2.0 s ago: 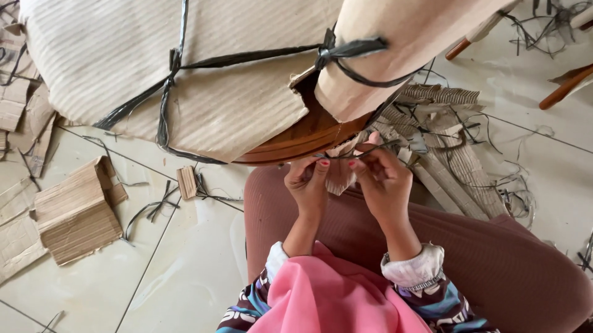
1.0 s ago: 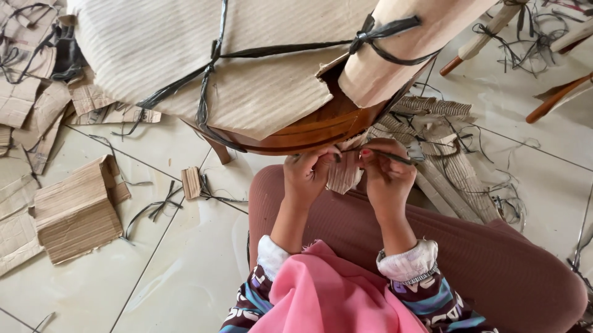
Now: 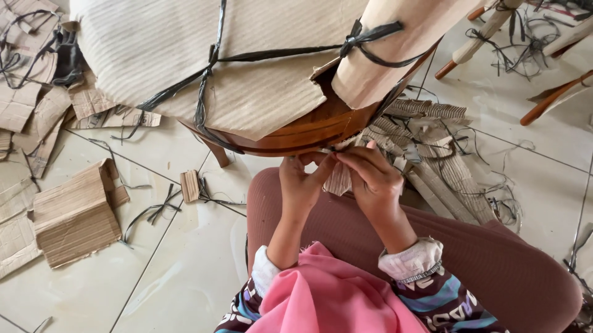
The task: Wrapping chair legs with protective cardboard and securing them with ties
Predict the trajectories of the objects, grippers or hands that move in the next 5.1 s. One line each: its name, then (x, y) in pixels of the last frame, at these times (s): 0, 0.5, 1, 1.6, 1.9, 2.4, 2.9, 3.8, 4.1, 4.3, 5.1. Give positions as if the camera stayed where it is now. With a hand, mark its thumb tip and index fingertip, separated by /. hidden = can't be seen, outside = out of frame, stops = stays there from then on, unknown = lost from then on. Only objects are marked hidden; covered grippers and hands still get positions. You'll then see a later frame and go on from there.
wooden chair with cardboard-covered seat: (265, 78) (265, 78) (265, 78) (265, 78) (265, 78) (265, 70) (261, 60) (250, 13) (255, 19) stops
corrugated cardboard sleeve: (338, 178) (338, 178) (338, 178) (338, 178) (338, 178) (338, 175) (337, 169) (330, 135) (331, 141) (333, 140) (330, 127)
black plastic tie: (334, 151) (331, 150) (334, 156) (332, 158) (336, 157) (322, 97) stops
left hand: (337, 156)/(323, 145) (334, 161)/(326, 157) (335, 166)/(304, 140) (330, 165)/(310, 143) (323, 166)/(308, 147) (325, 175)/(320, 160) (347, 158)/(340, 148) (331, 122)/(326, 120) (317, 146)/(314, 143) (315, 169)/(316, 145) (331, 139)/(326, 109)
right hand: (345, 154)/(336, 154) (347, 156)/(332, 150) (351, 156)/(335, 154) (355, 156)/(344, 161) (377, 149)/(376, 143) (348, 155)/(365, 129) (322, 130)/(336, 108) (318, 144)/(319, 136) (325, 167)/(334, 161) (337, 164)/(340, 161) (326, 163)/(338, 139)

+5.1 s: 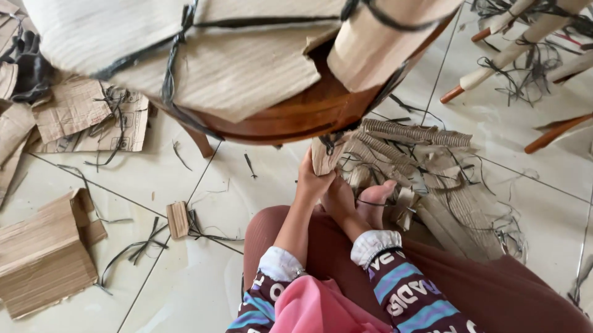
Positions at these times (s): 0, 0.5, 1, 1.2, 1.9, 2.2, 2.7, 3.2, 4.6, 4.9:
corrugated cardboard sleeve: (326, 155) (325, 144) (319, 155) (321, 154) (318, 153) (314, 155) (316, 153) (311, 152) (315, 141) (315, 141)
left hand: (330, 173)/(324, 141) (323, 182)/(301, 148) (309, 199)/(302, 190) (313, 197)/(304, 187) (298, 185)/(290, 165) (310, 197)/(303, 181) (305, 188)/(296, 179) (302, 190)/(288, 182) (327, 192)/(304, 166) (356, 208)/(348, 177)
right hand: (322, 190)/(334, 165) (320, 179)/(338, 159) (310, 195)/(324, 188) (314, 196)/(331, 194) (310, 182)/(324, 166) (311, 187)/(316, 170) (319, 186)/(330, 173) (317, 181)/(322, 173) (403, 187)/(395, 184) (384, 198)/(387, 190)

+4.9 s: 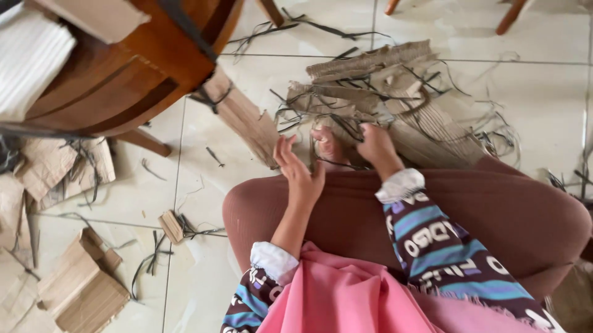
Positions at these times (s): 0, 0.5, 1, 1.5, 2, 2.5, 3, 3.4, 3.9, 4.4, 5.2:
corrugated cardboard sleeve: (246, 120) (246, 120) (246, 120) (246, 120) (246, 120) (221, 114) (190, 121) (145, 142) stops
black plastic tie: (352, 132) (355, 113) (333, 138) (269, 137) (276, 130) (256, 94) (259, 94) (255, 99) (248, 110) (243, 126) (239, 116)
left hand: (318, 164)/(297, 138) (333, 170)/(334, 159) (274, 132)/(273, 132) (255, 133)/(252, 134) (240, 135)/(234, 135) (251, 105)/(221, 102) (237, 113)/(228, 101) (222, 110)/(218, 97) (231, 114)/(229, 112) (235, 126)/(227, 129) (230, 119)/(231, 122)
right hand: (360, 140)/(361, 131) (381, 102)/(382, 105) (372, 99)/(372, 101) (286, 128)/(283, 127) (319, 113)/(317, 114) (266, 98)/(262, 93) (272, 93)/(262, 94) (267, 96)/(251, 99) (263, 109)/(258, 105) (253, 119)/(244, 119) (245, 119)/(241, 102)

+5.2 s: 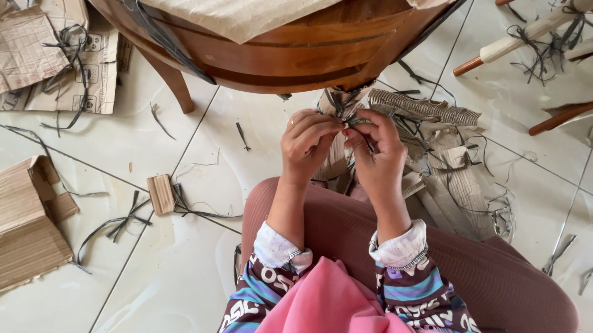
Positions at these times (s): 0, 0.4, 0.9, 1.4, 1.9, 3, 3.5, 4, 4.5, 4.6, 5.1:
left hand: (338, 124)/(341, 128) (338, 121)/(335, 126) (342, 122)/(345, 124) (343, 122)/(344, 121) (343, 122)/(343, 120) (347, 124)/(346, 122) (347, 128)/(342, 127) (348, 138)/(346, 126) (341, 129)/(339, 126) (339, 126)/(337, 125) (343, 124)/(344, 123)
right hand: (349, 130)/(358, 113) (351, 128)/(350, 124) (358, 129)/(356, 130) (366, 126)/(367, 126) (354, 129)/(360, 125) (345, 132)/(351, 124) (336, 138)/(341, 129) (336, 140)/(338, 132) (337, 140)/(330, 140) (340, 140)/(333, 139) (334, 144)/(324, 143)

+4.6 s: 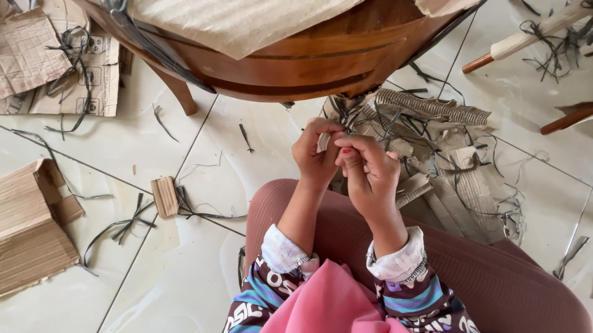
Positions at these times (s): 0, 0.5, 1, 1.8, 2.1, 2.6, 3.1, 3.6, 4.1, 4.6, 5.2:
left hand: (342, 130)/(341, 129) (347, 128)/(348, 127) (355, 137)/(357, 130) (356, 134)/(358, 132) (355, 134)/(358, 133) (353, 133)/(356, 132) (352, 134)/(356, 133) (344, 133)/(350, 130) (344, 130)/(351, 131) (347, 135)/(328, 121) (340, 131)/(328, 120)
right hand: (344, 146)/(337, 145) (338, 150)/(327, 149) (331, 152)/(323, 148) (363, 130)/(364, 130) (359, 131)/(360, 131) (352, 132)/(358, 128) (351, 129)/(353, 123) (354, 128)/(351, 133) (345, 141)/(338, 142) (354, 131)/(359, 129) (345, 133)/(348, 134)

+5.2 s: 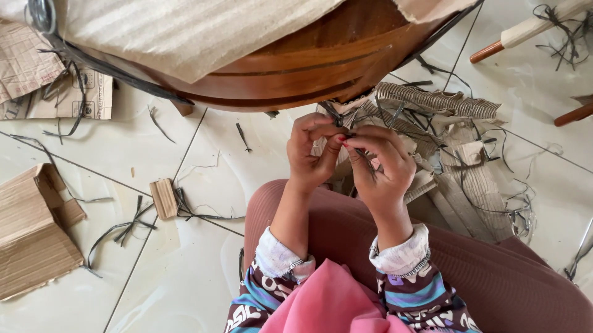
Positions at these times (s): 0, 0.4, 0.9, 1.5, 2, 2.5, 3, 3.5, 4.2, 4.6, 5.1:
black plastic tie: (350, 138) (351, 138) (351, 135) (352, 133) (352, 136) (345, 137) (350, 129) (350, 131) (341, 135) (341, 131) (337, 134)
left hand: (340, 133)/(326, 122) (341, 134)/(328, 122) (339, 133)/(328, 124) (345, 137)/(333, 131) (344, 129)/(346, 133) (345, 130)/(347, 133) (347, 132)/(342, 131) (343, 132)/(341, 130) (339, 128)/(341, 133) (339, 130)/(337, 132) (339, 138)/(327, 155)
right hand: (344, 136)/(346, 138) (350, 135)/(347, 137) (350, 133)/(349, 136) (349, 139)/(353, 137) (362, 136)/(367, 138) (341, 140)/(342, 144) (345, 127)/(356, 134) (354, 126)/(357, 130) (341, 134)/(345, 133) (339, 137)/(342, 142) (335, 141)/(340, 147)

